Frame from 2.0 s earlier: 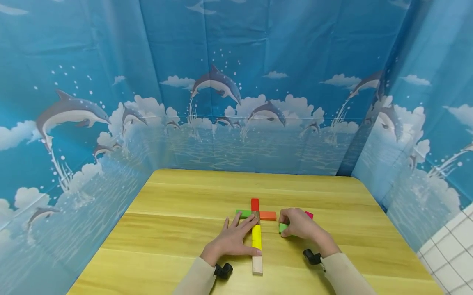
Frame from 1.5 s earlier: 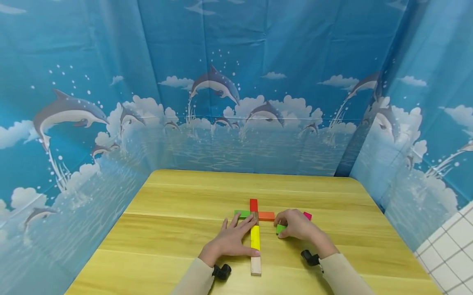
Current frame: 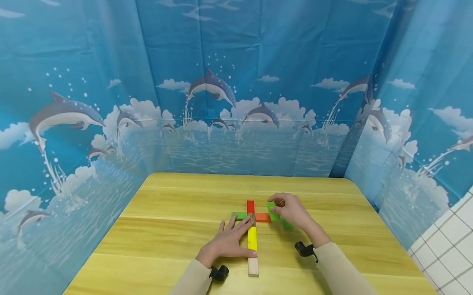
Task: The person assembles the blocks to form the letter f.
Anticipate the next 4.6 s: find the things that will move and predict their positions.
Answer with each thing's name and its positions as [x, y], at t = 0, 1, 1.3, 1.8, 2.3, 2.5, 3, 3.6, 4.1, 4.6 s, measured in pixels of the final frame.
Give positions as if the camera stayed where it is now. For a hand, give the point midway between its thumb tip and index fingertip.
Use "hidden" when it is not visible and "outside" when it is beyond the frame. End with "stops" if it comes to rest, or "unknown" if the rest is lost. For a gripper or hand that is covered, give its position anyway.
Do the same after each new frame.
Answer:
long green block: [273, 211] [265, 194] [264, 193] [260, 195] [255, 195] stops
right hand: [276, 205] [271, 188] [271, 187] [268, 190] [263, 192] [261, 192] [261, 193] [262, 194] [265, 192] [274, 192]

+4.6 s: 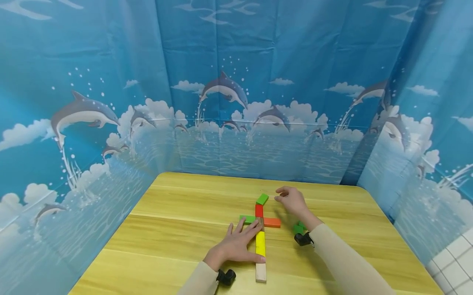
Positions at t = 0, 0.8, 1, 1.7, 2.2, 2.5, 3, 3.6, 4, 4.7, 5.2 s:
small green block: [298, 229] [298, 229] [298, 229] [298, 230] [299, 231] [299, 231] [299, 231] [299, 226] [297, 219] [290, 207] [285, 204]
right hand: [283, 195] [295, 208] [298, 212] [301, 226] [302, 229] [302, 231] [302, 230] [303, 224] [301, 217] [295, 205] [290, 202]

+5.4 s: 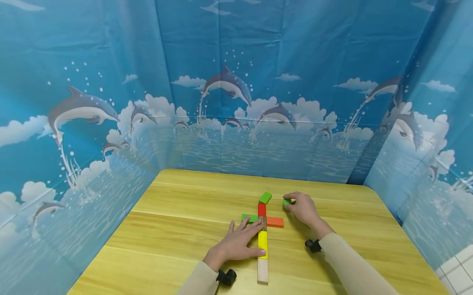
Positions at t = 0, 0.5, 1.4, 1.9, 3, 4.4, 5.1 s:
small green block: [287, 203] [281, 199] [276, 194] stops
right hand: [291, 202] [286, 197] [281, 193] [280, 192] [284, 191] [312, 201] [315, 217]

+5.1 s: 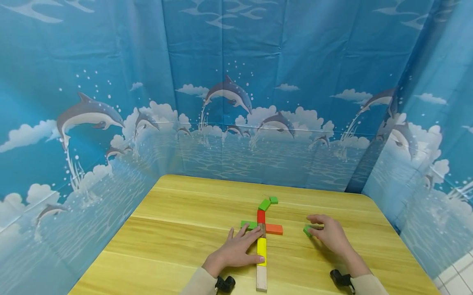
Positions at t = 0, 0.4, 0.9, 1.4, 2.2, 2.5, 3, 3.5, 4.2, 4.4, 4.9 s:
small green block: [307, 230] [308, 231] [308, 231] [309, 226] [302, 220] [300, 218] [295, 213] [289, 209] [284, 204] stops
right hand: [313, 223] [314, 230] [315, 230] [314, 225] [308, 218] [306, 216] [301, 212] [295, 208] [291, 201] stops

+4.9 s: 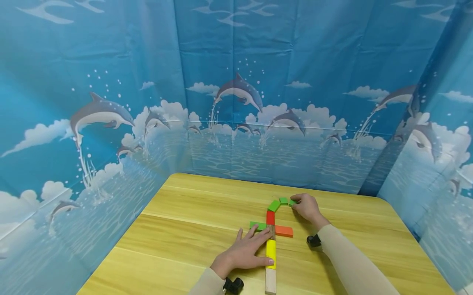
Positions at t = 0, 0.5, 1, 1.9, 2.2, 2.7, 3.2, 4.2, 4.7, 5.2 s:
right hand: [299, 202] [299, 202] [299, 201] [304, 198] [307, 200] [324, 211] [338, 222] [343, 236] [340, 239] [337, 240]

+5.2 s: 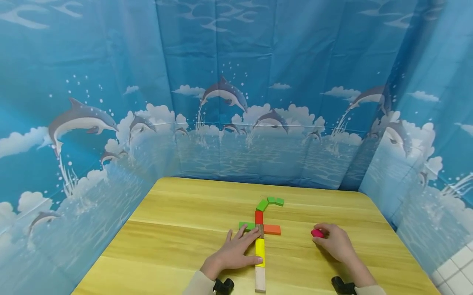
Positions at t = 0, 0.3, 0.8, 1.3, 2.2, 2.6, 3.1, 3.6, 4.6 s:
small magenta block: [317, 234] [317, 234] [316, 234] [314, 233] [303, 221] [299, 215] [295, 211] [291, 208] [288, 204]
right hand: [321, 233] [321, 234] [320, 234] [318, 232] [308, 220] [303, 215] [300, 210] [296, 208] [293, 205]

